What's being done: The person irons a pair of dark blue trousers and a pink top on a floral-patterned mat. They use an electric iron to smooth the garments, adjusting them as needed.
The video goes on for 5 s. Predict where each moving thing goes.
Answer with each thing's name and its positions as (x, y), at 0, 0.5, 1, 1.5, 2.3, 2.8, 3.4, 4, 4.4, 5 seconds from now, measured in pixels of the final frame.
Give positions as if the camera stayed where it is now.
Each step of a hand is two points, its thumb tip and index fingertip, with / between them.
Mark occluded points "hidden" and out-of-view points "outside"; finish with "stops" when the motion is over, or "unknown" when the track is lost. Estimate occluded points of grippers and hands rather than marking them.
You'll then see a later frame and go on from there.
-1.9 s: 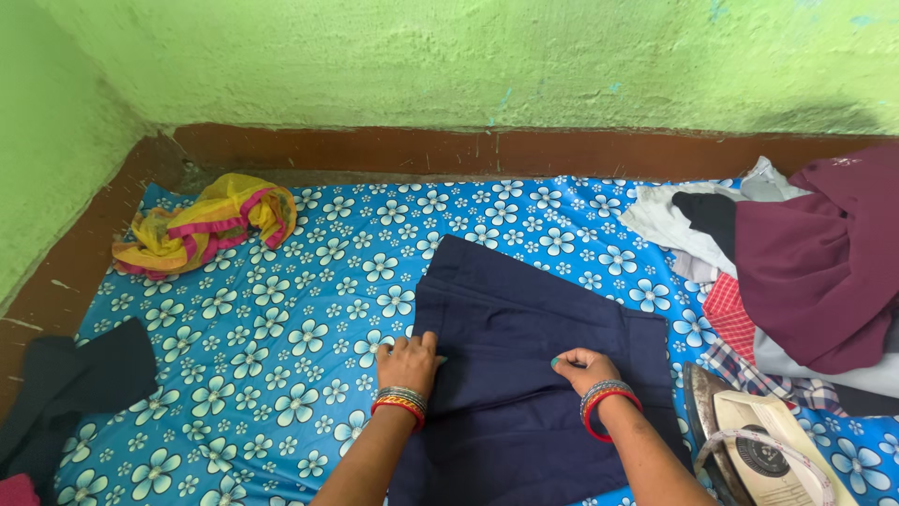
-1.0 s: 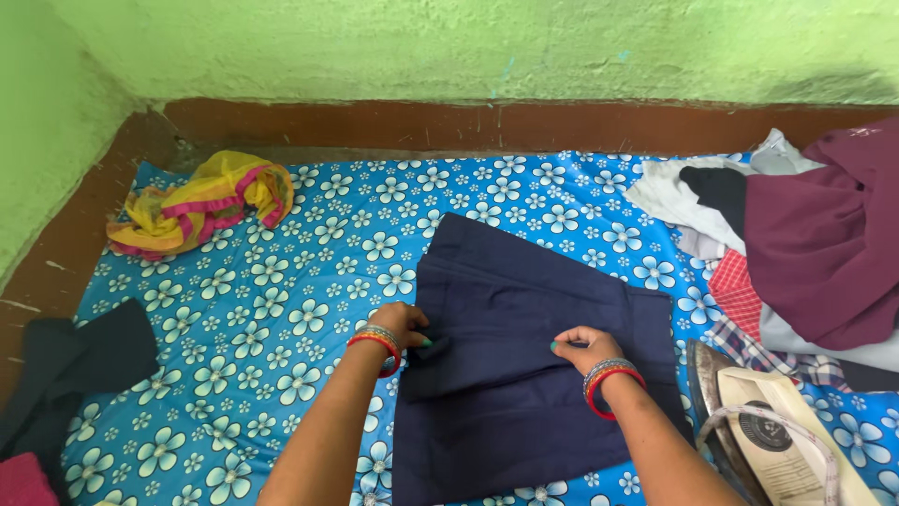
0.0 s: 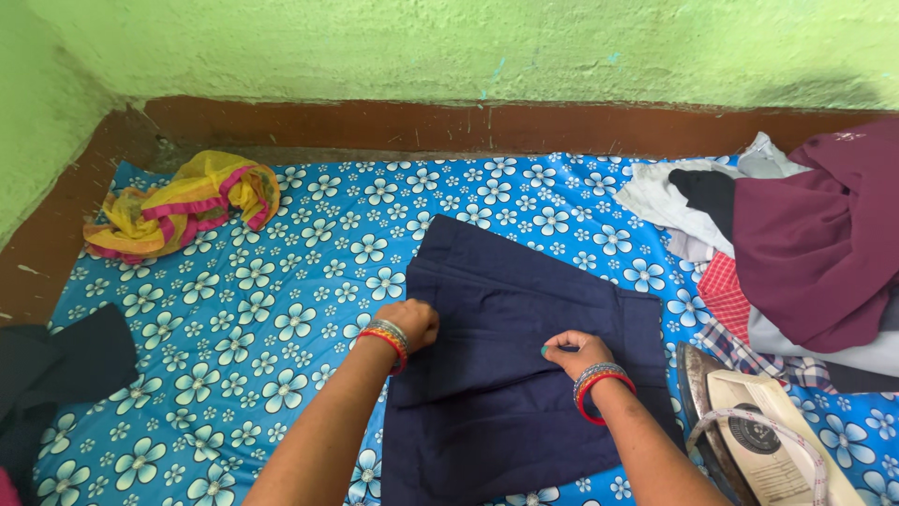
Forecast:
cream electric iron: (756, 433) (756, 433) (756, 433) (756, 433) (766, 440) (667, 407) (624, 413) (636, 421) (643, 433) (639, 429)
left hand: (431, 330)/(432, 329) (428, 332)/(430, 324) (428, 306)/(431, 303) (493, 370)/(468, 325) (481, 365)/(466, 327) (477, 365)/(466, 327) (476, 364)/(465, 327) (497, 383)/(502, 363) (442, 354)/(421, 331) (450, 388)/(453, 383)
right hand: (545, 353)/(548, 349) (543, 353)/(547, 349) (542, 360)/(547, 353) (548, 353)/(550, 348) (757, 380)/(759, 410) (665, 316)/(667, 348) (620, 343)/(620, 362) (610, 366)/(617, 368) (612, 367)/(620, 364) (614, 357)/(646, 335)

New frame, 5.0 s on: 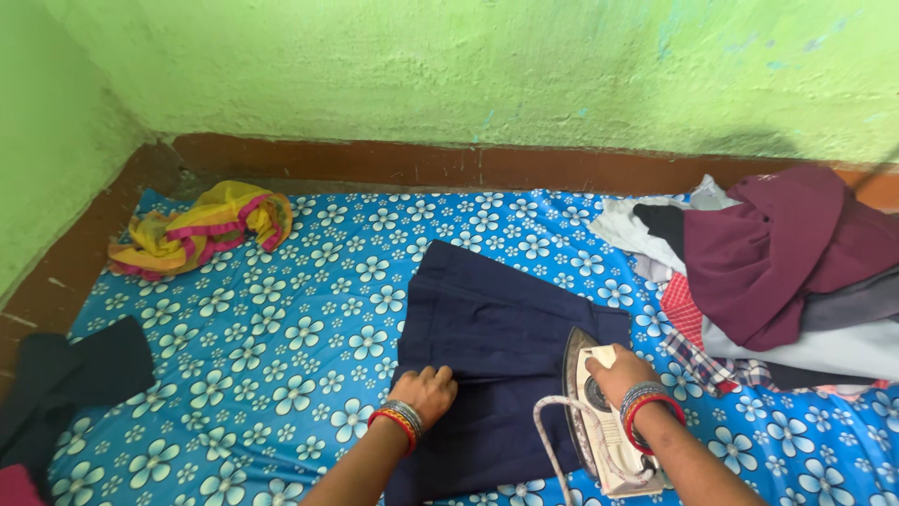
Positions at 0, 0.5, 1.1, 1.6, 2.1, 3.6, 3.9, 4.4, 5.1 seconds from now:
cream electric iron: (607, 412) (606, 410) (607, 409) (607, 406) (606, 407) (592, 394) (588, 415) (569, 336) (566, 405)
left hand: (441, 392)/(445, 388) (444, 395)/(451, 386) (413, 375)/(416, 367) (426, 382)/(417, 367) (426, 358)/(414, 350) (475, 392)/(467, 359) stops
right hand: (587, 361)/(614, 343) (585, 360)/(606, 348) (590, 361)/(607, 355) (589, 358)/(603, 358) (587, 359)/(604, 358) (575, 359)/(582, 360) (569, 371)/(572, 365) (560, 283)/(571, 293) (557, 358)/(565, 366)

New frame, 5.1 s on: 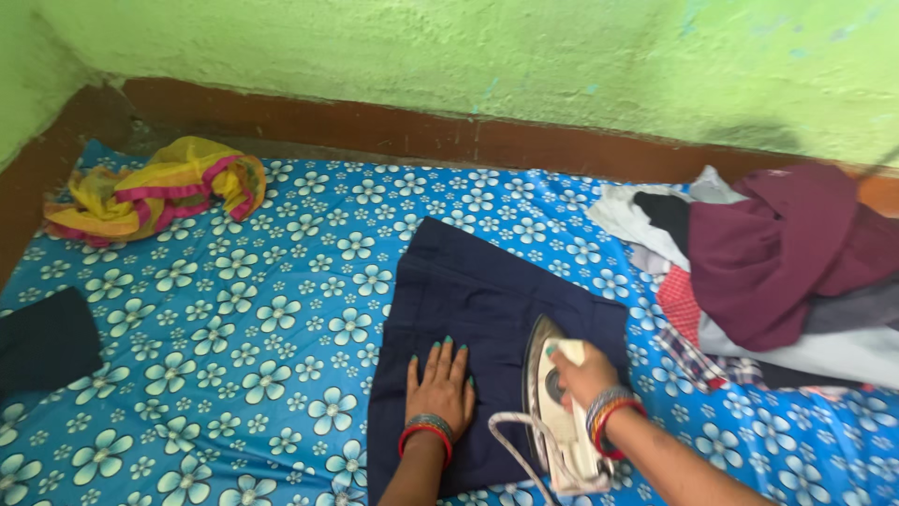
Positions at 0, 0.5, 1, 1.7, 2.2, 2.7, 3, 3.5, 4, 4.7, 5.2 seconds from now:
navy blue pleated skirt: (494, 360) (492, 346) (484, 342) (471, 339) (467, 354) (480, 337) (484, 341) (481, 339) (439, 345) (499, 332) (505, 327)
cream electric iron: (565, 405) (550, 336) (524, 325) (518, 350) (498, 295) (524, 272) (564, 333) (566, 363) (483, 352) (446, 389) (430, 359)
left hand: (468, 381)/(460, 346) (476, 377)/(461, 340) (472, 377)/(465, 338) (419, 355)/(411, 319) (415, 347)/(397, 310) (411, 349)/(406, 315) (416, 347)/(402, 328) (401, 342)/(392, 337) (393, 343)/(388, 317) (375, 335)/(366, 311) (373, 334)/(363, 311)
right hand: (553, 352)/(559, 359) (539, 277)/(545, 286) (514, 269)/(521, 279) (499, 301)/(498, 297) (486, 244)/(492, 254) (526, 229)/(523, 228) (529, 296)/(531, 293) (538, 338)/(536, 330) (478, 294)/(481, 302) (433, 331)/(439, 341) (409, 307)/(415, 315)

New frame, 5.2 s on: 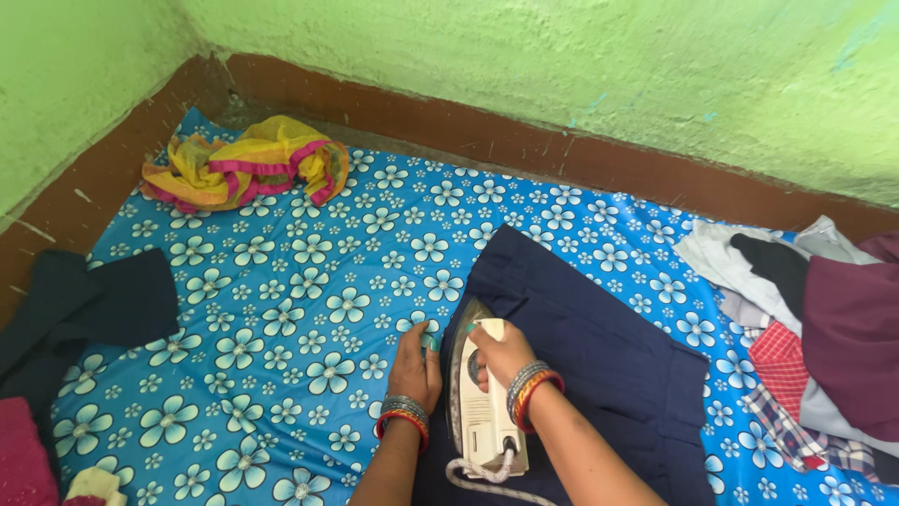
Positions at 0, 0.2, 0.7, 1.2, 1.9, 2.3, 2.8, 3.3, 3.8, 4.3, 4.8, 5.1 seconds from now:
navy blue pleated skirt: (569, 368) (558, 368) (592, 361) (550, 364) (540, 347) (554, 353) (563, 377) (560, 382) (557, 385) (555, 382) (564, 398) (566, 401)
cream electric iron: (485, 387) (486, 412) (512, 354) (516, 327) (592, 315) (660, 330) (652, 477) (535, 481) (604, 475) (603, 479) (604, 484) (609, 471)
left hand: (430, 348)/(422, 322) (429, 346)/(424, 321) (436, 346)/(430, 324) (450, 355)/(446, 325) (452, 358)/(444, 327) (453, 356)/(445, 331) (452, 360)/(443, 335) (451, 363)/(442, 337) (451, 361)/(442, 338) (418, 432)/(401, 400) (447, 473)/(454, 446) (449, 448)/(451, 395)
right hand: (472, 328)/(474, 336) (464, 357)/(469, 357) (506, 295)/(510, 303) (507, 272)/(511, 282) (578, 259)/(584, 270) (670, 277)/(671, 287) (651, 480)/(641, 461) (530, 505)/(524, 480) (591, 481)/(591, 466) (588, 474)/(589, 454) (585, 478)/(582, 453) (595, 461)/(591, 441)

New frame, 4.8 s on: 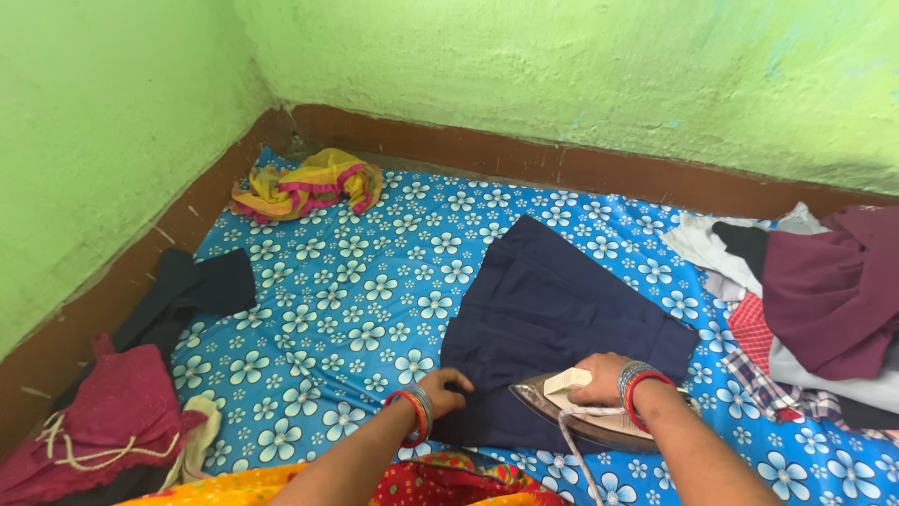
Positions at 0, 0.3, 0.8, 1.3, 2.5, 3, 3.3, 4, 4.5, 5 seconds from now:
navy blue pleated skirt: (552, 335) (552, 333) (548, 334) (553, 328) (566, 335) (567, 345) (567, 345) (567, 345) (573, 335) (542, 321)
cream electric iron: (590, 406) (599, 403) (590, 395) (567, 400) (567, 428) (655, 450) (760, 466) (746, 438) stops
left hand: (465, 405)/(472, 388) (465, 383)/(468, 344) (456, 387)/(444, 369) (449, 378)/(444, 367) (438, 426)/(420, 414) (476, 371)/(468, 361) (521, 278)/(519, 271) (451, 403)/(466, 370) (502, 397)/(517, 367) (597, 399)/(606, 378)
right hand: (572, 398)/(575, 387) (586, 393)/(586, 383) (589, 396)/(589, 386) (555, 397)/(555, 381) (555, 435)/(547, 414) (642, 452)/(642, 434) (757, 466)/(762, 449) (731, 409)/(727, 390) (649, 413)/(662, 428) (607, 393)/(613, 407)

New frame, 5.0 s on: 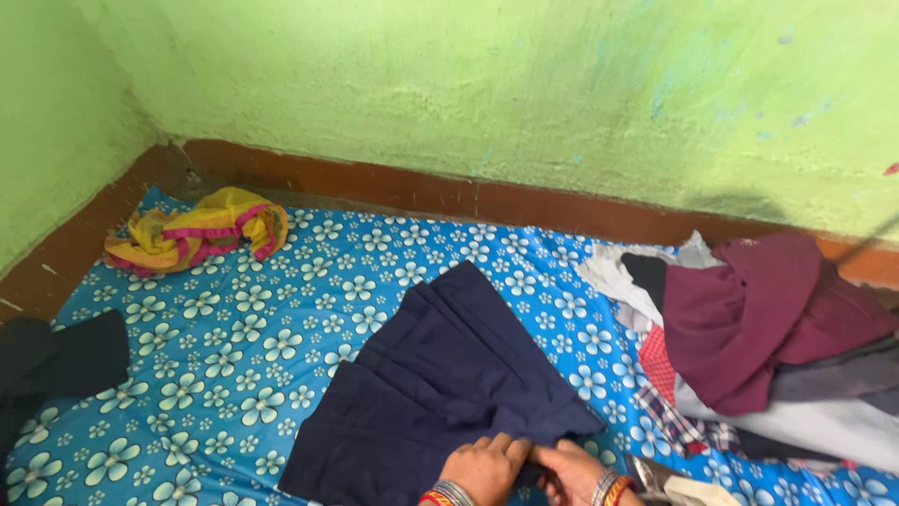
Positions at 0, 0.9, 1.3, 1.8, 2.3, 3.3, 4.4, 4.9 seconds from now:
navy blue pleated skirt: (435, 401) (454, 372) (481, 426) (490, 443) (634, 353) (868, 300) hidden hidden
left hand: (514, 466)/(523, 439) (473, 381)/(477, 348) (488, 367)/(481, 335) (510, 316)/(484, 284) (509, 363)/(485, 316) (658, 369)/(643, 278) (198, 452)/(231, 411) (72, 483)/(92, 440)
right hand: (531, 447)/(538, 461) (513, 311)/(512, 286) (515, 310)/(502, 294) (560, 332)/(568, 267) (620, 250)/(635, 230) (863, 305)/(879, 288) (288, 478)/(275, 440) outside/(263, 499)

